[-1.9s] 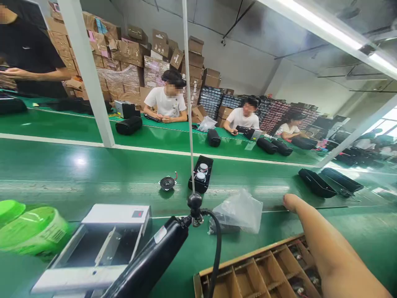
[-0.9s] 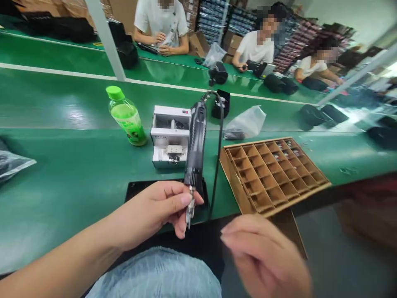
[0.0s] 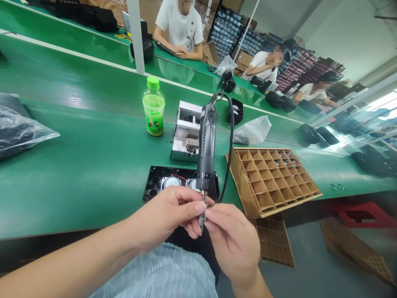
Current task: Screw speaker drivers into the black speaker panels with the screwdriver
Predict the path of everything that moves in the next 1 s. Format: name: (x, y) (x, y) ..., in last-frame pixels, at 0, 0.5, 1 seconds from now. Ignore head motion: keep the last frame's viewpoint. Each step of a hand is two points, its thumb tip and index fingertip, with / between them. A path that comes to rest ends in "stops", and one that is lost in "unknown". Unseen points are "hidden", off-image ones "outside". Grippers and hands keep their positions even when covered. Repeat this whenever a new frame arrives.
left hand: (213, 203)/(211, 214) (219, 199)/(214, 209) (211, 196)/(212, 203)
right hand: (212, 220)/(204, 217) (216, 225)/(212, 223) (214, 229)/(210, 215)

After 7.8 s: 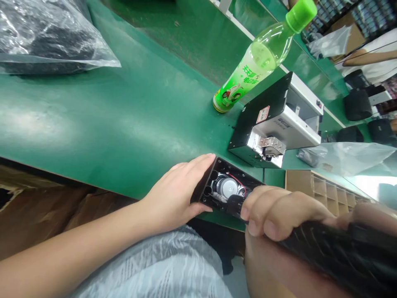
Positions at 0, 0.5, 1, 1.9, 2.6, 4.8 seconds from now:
black electric screwdriver: (335, 272) (338, 293) hidden hidden hidden (369, 185)
black speaker panel with two fitted drivers: (231, 189) (232, 190) (232, 188) (230, 189) (235, 198) outside
left hand: (206, 204)/(217, 156) (207, 205)/(218, 157) (207, 203)/(217, 157) (206, 209)/(215, 156) (211, 191)/(208, 195) (248, 11)/outside

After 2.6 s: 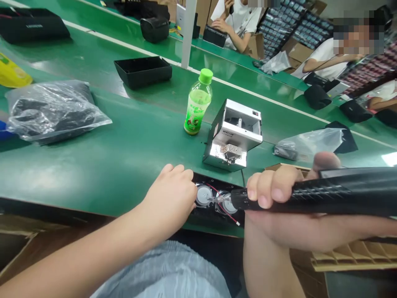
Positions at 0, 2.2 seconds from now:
black electric screwdriver: (319, 192) (311, 165)
black speaker panel with two fitted drivers: (211, 203) (214, 49)
left hand: (190, 200)/(186, 204) (191, 72)/(186, 64)

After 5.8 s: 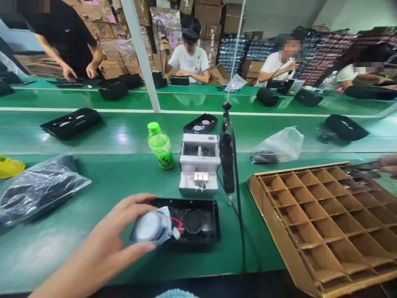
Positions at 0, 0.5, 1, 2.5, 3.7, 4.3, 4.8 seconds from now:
round speaker driver with red wire: (152, 228) (169, 219) (172, 216) stops
round speaker driver with red wire: hidden hidden (215, 271) (176, 265) (232, 245) (194, 220) (194, 219)
left hand: (149, 239)/(155, 212) (160, 225)/(166, 218) (156, 284)/(171, 210) (183, 260)/(185, 248) (182, 243)/(192, 235) (165, 217)/(175, 223) (165, 216)/(178, 220)

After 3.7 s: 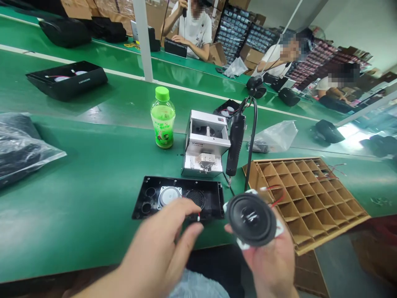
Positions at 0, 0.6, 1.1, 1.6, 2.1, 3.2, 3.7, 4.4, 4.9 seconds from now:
black electric screwdriver: (235, 144) (235, 144) (235, 144) (235, 144) (235, 144) (240, 134) (273, 123) (258, 128) (253, 144)
round speaker driver with red wire: (252, 219) (199, 199) (194, 199) (195, 199) (194, 198) (188, 198) stops
left hand: (197, 220)/(202, 213) (168, 196)/(177, 203) (168, 196)/(180, 200) (166, 196)/(180, 201) (170, 193)/(179, 202) (160, 198)/(173, 188) (180, 205)/(188, 201) (181, 206)/(190, 202) (180, 209)/(188, 195)
right hand: (255, 231)/(248, 196) (199, 210)/(200, 199) (199, 209)/(198, 205) (200, 210)/(197, 206) (200, 207)/(199, 207) (234, 143)/(238, 137) (331, 108)/(265, 107) (320, 129)/(258, 107) (275, 161)/(241, 134)

